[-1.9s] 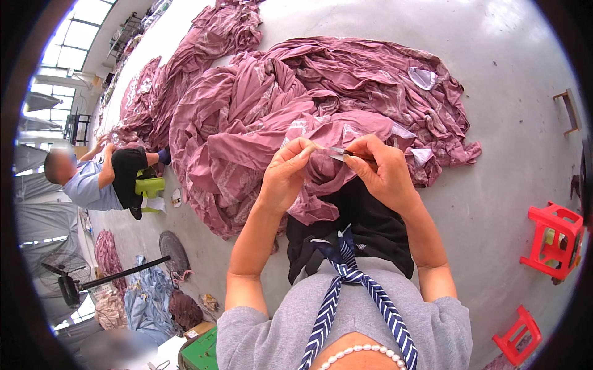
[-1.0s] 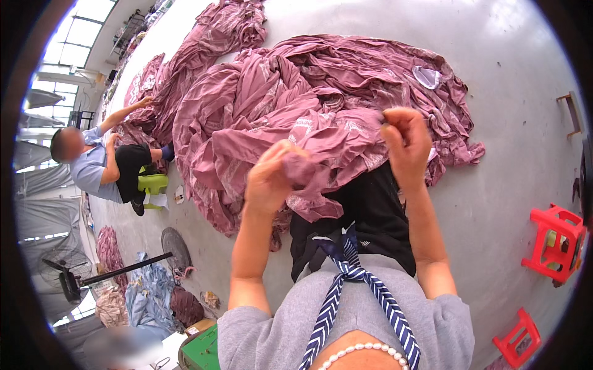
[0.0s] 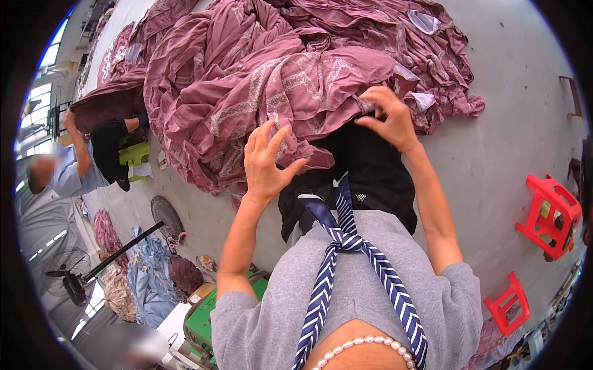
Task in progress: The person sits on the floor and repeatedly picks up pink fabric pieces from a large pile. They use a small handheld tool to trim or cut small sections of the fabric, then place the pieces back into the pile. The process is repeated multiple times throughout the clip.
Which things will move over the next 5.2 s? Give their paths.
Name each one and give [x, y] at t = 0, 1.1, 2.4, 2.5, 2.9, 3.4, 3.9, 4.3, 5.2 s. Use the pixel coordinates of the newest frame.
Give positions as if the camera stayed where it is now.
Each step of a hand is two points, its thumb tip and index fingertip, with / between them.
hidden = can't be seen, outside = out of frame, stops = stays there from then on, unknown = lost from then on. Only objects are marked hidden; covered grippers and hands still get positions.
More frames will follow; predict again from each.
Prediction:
small black thread snips: [369, 111] [331, 129] [326, 147] [327, 146] [320, 149] [335, 132] [307, 132] [302, 140] [307, 116]
pink embroidered garment: [292, 102] [288, 108] [286, 105] [285, 106] [286, 104] [285, 104] [275, 106] [272, 107] [277, 117]
left hand: [300, 156]/[284, 128] [298, 152]/[294, 147] [304, 156]/[302, 151] [302, 156]/[301, 151] [303, 157]/[301, 155] [290, 152]/[288, 149] [283, 162]/[273, 157] [271, 160]/[271, 151] [250, 151]/[260, 143]
right hand: [360, 120]/[363, 99] [317, 137]/[316, 140] [326, 151]/[335, 144] [328, 151]/[335, 143] [321, 155]/[330, 146] [323, 147]/[315, 125] [285, 154]/[291, 147] [281, 158]/[282, 148] [285, 126]/[286, 129]

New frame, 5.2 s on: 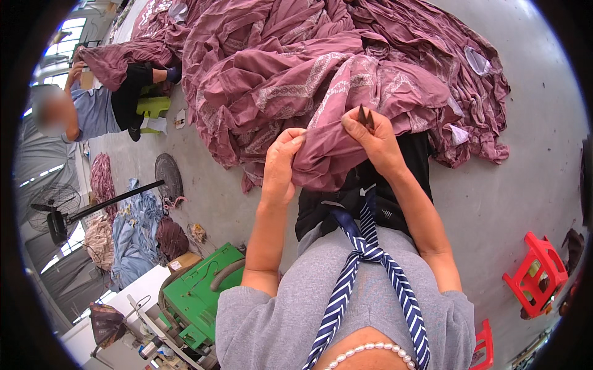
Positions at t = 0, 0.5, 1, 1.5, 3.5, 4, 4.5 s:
small black thread snips: [366, 119] [377, 117] [355, 139] [413, 118] [443, 130] [446, 130] [430, 123]
pink embroidered garment: [335, 111] [340, 107] [337, 103] [340, 101] [363, 95] [369, 90] [366, 89]
left hand: [298, 137]/[309, 132] [327, 159]/[327, 139] [334, 158]/[335, 140] [333, 154]/[332, 136] [408, 129]/[424, 107] [419, 118]/[421, 113] [418, 116]/[420, 111]
right hand: [342, 123]/[341, 125] [357, 117]/[360, 115] [352, 148]/[361, 131] [409, 124]/[416, 116] [432, 124]/[430, 130] [449, 123]/[442, 123] [431, 125]/[435, 126]

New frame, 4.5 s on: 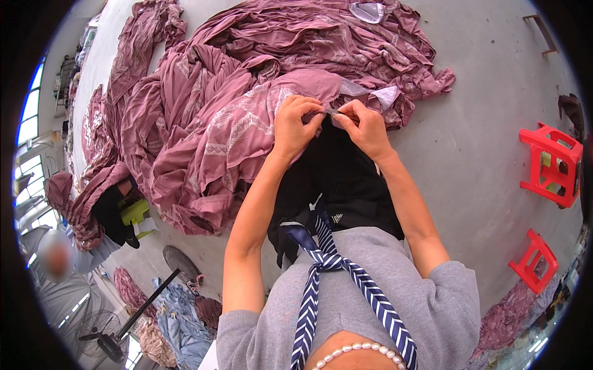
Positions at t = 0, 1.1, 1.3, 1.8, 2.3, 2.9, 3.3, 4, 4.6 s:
small black thread snips: [335, 113] [349, 96] [359, 85] [354, 97] [350, 93] [342, 79] [345, 65] [278, 65] [241, 127]
pink embroidered garment: [259, 125] [259, 123] [260, 122] [257, 123] [257, 122] [270, 110] [261, 114] [254, 144] [226, 171]
left hand: [321, 115]/[320, 110] [329, 101]/[327, 91] [327, 100]/[323, 93] [319, 91]/[314, 89] [319, 90]/[314, 89] [240, 75]/[247, 79] [216, 113]/[218, 104] [210, 145]/[217, 135] [228, 154]/[218, 142]
right hand: [336, 115]/[343, 112] [336, 96]/[340, 95] [341, 85]/[343, 88] [352, 93]/[357, 92] [346, 84]/[353, 83] [329, 83]/[336, 80] [321, 71]/[323, 67] [268, 79]/[266, 65] [229, 148]/[231, 144]

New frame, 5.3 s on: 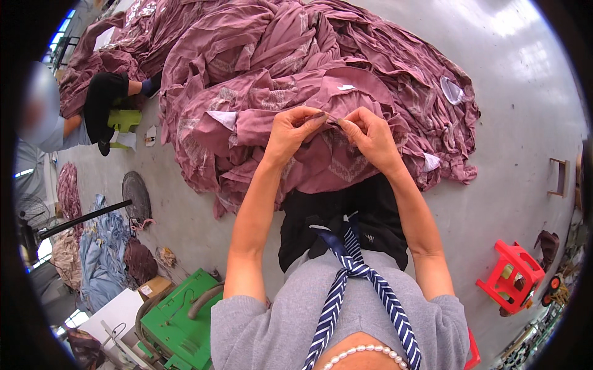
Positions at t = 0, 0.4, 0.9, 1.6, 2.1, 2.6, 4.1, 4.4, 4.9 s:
small black thread snips: [337, 124] [334, 124] [382, 101] [383, 119] [372, 111] [409, 97] hidden [394, 78] [426, 94]
pink embroidered garment: [315, 134] [316, 134] [327, 131] [335, 128] [333, 133] [331, 128] [235, 173] [221, 160] [228, 148]
pink embroidered garment: hidden hidden hidden hidden hidden hidden hidden [365, 105] [385, 96]
left hand: [322, 119]/[324, 115] [326, 125]/[326, 121] [338, 119]/[332, 118] [364, 121]/[363, 115] [368, 124]/[366, 116] [336, 96]/[346, 95] [127, 213]/[131, 199] [175, 210]/[181, 208] [207, 132]/[195, 141]
right hand: [341, 123]/[346, 125] [338, 119]/[343, 120] [374, 104]/[380, 98] [374, 127]/[393, 110] [371, 117]/[385, 112] [407, 101]/[410, 99] [262, 208]/[251, 190] [384, 75]/[377, 82] [429, 99]/[428, 91]

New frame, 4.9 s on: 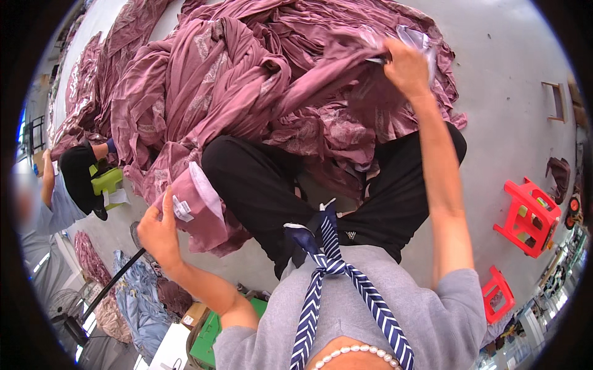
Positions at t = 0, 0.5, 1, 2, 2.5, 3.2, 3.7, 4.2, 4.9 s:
small black thread snips: [378, 60] [378, 114] [369, 204] [401, 184] [414, 176] [379, 129] [382, 199] [373, 195] [373, 203]
pink embroidered garment: [329, 79] [333, 77] [271, 141] [302, 182] [322, 189] [318, 178] [324, 176] [320, 174] [320, 181]
left hand: [161, 199]/[156, 209] [291, 72]/[314, 67] [223, 179]/[227, 151] [241, 211]/[220, 203] [247, 186]/[250, 185] [358, 208]/[357, 189] [356, 208]/[356, 188] [357, 211]/[357, 192] [352, 178]/[352, 184]
right hand: [384, 65]/[380, 56] [322, 160]/[327, 156] [372, 193]/[352, 184] [365, 187]/[367, 179] [388, 184]/[389, 178] [357, 136]/[364, 131] [381, 205]/[394, 196] [369, 202]/[384, 194] [371, 212]/[385, 199]

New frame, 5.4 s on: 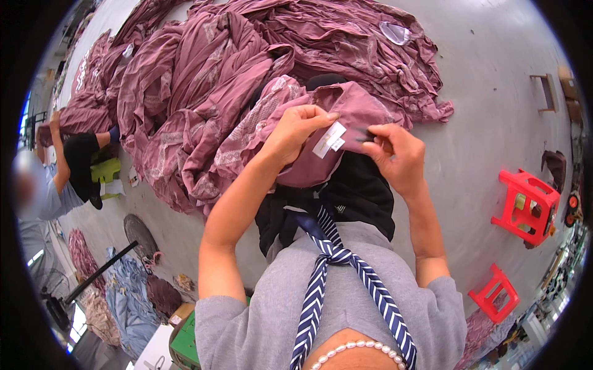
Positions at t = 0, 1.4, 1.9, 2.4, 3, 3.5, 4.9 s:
small black thread snips: [367, 136] [349, 130] [340, 135] [333, 115] [323, 163] [327, 122] [394, 141]
pink embroidered garment: [304, 131] [286, 139] [283, 135] [281, 139] [278, 134] [274, 132] [312, 133]
left hand: [335, 116]/[333, 123] [313, 118]/[316, 120] [273, 127]/[276, 132] [287, 139]/[294, 135] [297, 121]/[301, 130] [295, 129]/[302, 135] [336, 145]/[334, 132]
right hand: [361, 145]/[372, 133] [357, 128]/[352, 122] [317, 131]/[328, 108] [326, 124]/[321, 112] [305, 152]/[299, 133] [302, 138]/[301, 132] [379, 138]/[380, 134]

